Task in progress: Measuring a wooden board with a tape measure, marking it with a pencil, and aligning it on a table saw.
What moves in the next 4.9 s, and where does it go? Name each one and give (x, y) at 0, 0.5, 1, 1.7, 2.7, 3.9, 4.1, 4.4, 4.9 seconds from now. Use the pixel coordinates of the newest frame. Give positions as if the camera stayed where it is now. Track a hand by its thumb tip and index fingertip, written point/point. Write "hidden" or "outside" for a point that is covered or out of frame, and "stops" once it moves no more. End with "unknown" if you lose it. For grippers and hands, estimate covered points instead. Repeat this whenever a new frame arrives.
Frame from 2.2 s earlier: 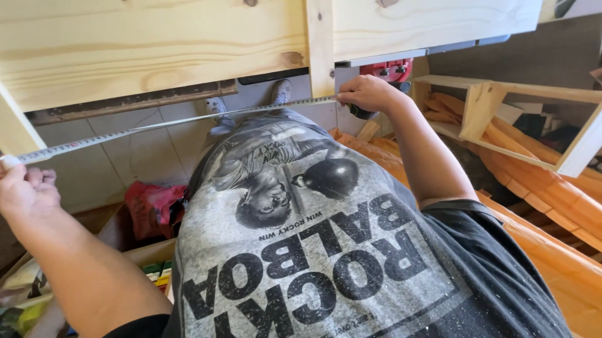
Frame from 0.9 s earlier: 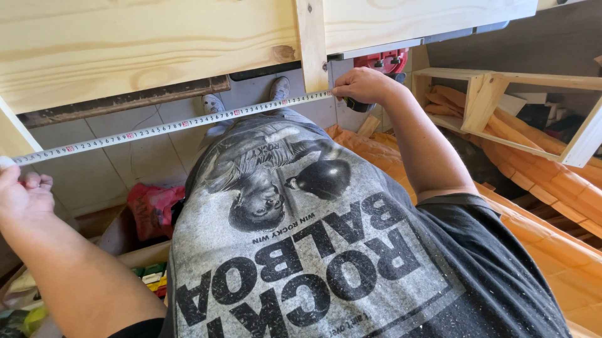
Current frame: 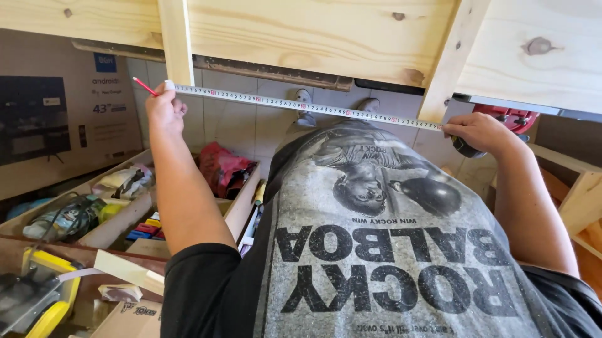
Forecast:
black and yellow tape measure: (466, 147) (467, 149) (466, 157) (431, 194) (412, 193) (463, 166) (466, 158) (467, 152) (461, 155)
red pencil: (145, 86) (146, 87) (146, 107) (222, 120) (218, 115) (138, 71) (137, 81) (148, 87) hidden
left hand: (172, 85)/(173, 80) (174, 87)/(172, 81) (151, 95)/(168, 86) (239, 125)/(230, 133) (231, 118)/(230, 123) (168, 69)/(165, 53) (167, 73)/(156, 62) (166, 81)/(159, 76) (170, 96)/(167, 93)
right hand: (443, 126)/(449, 143) (445, 127)/(448, 144) (448, 132)/(445, 147) (435, 170)/(426, 175) (418, 166)/(413, 174) (453, 144)/(452, 150) (451, 135)/(451, 144) stops

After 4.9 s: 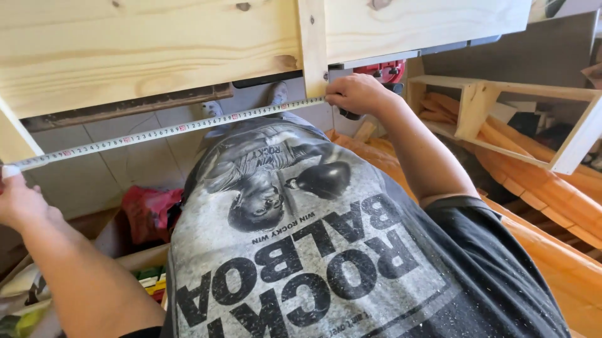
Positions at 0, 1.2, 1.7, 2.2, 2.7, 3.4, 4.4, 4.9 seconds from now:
left hand: (13, 170)/(7, 168) (5, 169)/(9, 172) (15, 167)/(13, 171) (24, 165)/(11, 165) (12, 172)/(12, 170) (18, 165)/(6, 165) (11, 167)/(3, 162) (8, 165)/(1, 163)

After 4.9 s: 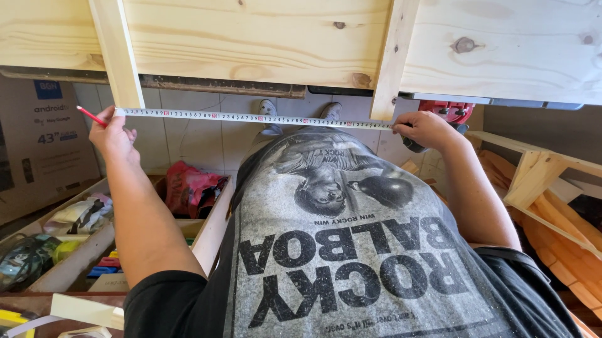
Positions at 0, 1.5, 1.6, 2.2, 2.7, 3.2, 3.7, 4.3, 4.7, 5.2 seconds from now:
red pencil: (92, 116) (93, 116) (93, 117) (93, 116) (93, 116) (94, 116) (94, 116) (98, 114) (96, 115) (114, 114)

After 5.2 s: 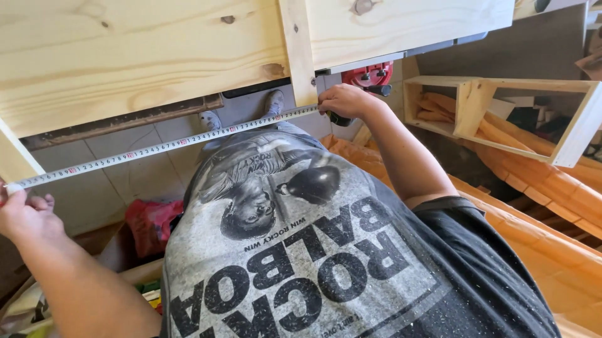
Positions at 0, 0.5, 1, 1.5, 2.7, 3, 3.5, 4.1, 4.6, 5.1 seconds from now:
black and yellow tape measure: (340, 117) (339, 117) (335, 116) (334, 115) (319, 128) (318, 126) (312, 82) (307, 70) (277, 52) outside
red pencil: (3, 192) (1, 195) outside outside (5, 157) (52, 137) (199, 98) (265, 78) (170, 35) outside
narrow pine strip: (14, 156) (14, 156) (14, 156) (14, 156) (14, 156) outside (213, 19) outside outside outside
narrow pine strip with knots: (298, 49) (298, 49) (298, 49) (298, 49) (298, 49) (298, 49) (298, 49) (298, 49) outside outside
left hand: (23, 192)/(4, 181) (20, 193)/(3, 181) (23, 183)/(8, 177) (15, 183)/(3, 178) (31, 139)/(36, 149) (87, 129)/(80, 131) (233, 102)/(223, 92) (287, 85)/(270, 77) (217, 38)/(208, 25) outside
right hand: (321, 106)/(325, 116) (320, 105)/(322, 115) (317, 106)/(316, 109) (312, 105)/(311, 106) (301, 115)/(307, 121) (297, 111)/(293, 115) (309, 53)/(300, 63) (301, 38)/(291, 45) (297, 16)/(286, 20) outside

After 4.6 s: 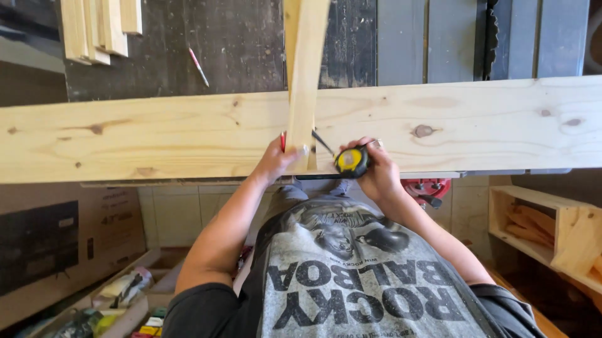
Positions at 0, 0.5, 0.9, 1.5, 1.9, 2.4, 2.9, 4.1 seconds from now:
black and yellow tape measure: (351, 161) (326, 115) (331, 115) (336, 190) (342, 181) (366, 173) (382, 122) (333, 101)
red pencil: (283, 142) (246, 98) (246, 62) (222, 48) (336, 184) (348, 172) (373, 113) (330, 78)
narrow pine strip: (307, 66) (261, 33) (239, 14) (225, 36) (236, 64) stops
narrow pine strip with knots: (292, 47) (241, 6) (226, 4) (234, 35) (248, 62) stops
left hand: (311, 148)/(308, 138) (274, 100)/(274, 100) (264, 57)/(262, 57) (242, 52)/(224, 51) (348, 204)/(361, 162) (363, 194)/(353, 170) (391, 135)/(370, 120) (350, 93)/(335, 101)
right hand: (372, 141)/(362, 142) (355, 105)/(344, 100) (364, 110)/(352, 103) (357, 177)/(348, 173) (349, 171)/(356, 165) (533, 164)/(531, 168) outside (345, 134)/(351, 92)

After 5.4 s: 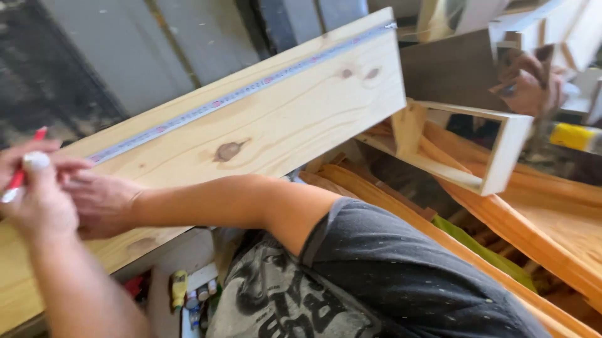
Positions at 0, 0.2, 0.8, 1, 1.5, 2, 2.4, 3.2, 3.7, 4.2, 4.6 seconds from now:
black and yellow tape measure: (99, 158) outside (1, 202) (2, 200) (2, 201) (22, 187) (76, 210) (215, 177) hidden hidden hidden
red pencil: (24, 167) (34, 175) (61, 167) (61, 166) (61, 166) outside (47, 216) (191, 173) (123, 212) (46, 256) outside
wide pine board: (160, 174) (160, 174) (160, 174) (160, 174) (160, 174) (160, 174) (160, 174) (160, 174) (160, 174) (154, 143) (150, 138)
left hand: (50, 154)/(44, 146) (48, 156)/(54, 152) (82, 158)/(80, 160) (83, 158)/(81, 160) (81, 159)/(80, 159) (27, 182)/outside (75, 214)/(68, 200) (213, 178)/(208, 168) unknown
right hand: (73, 235)/(55, 212) (81, 231)/(46, 205) (83, 222)/(57, 190) (85, 222)/(61, 188) (85, 222)/(62, 192) (59, 236)/(20, 181) (149, 163)/(167, 149) (253, 175)/(246, 158) (338, 147)/(339, 153) (404, 88)/(393, 96) (412, 81)/(407, 85)

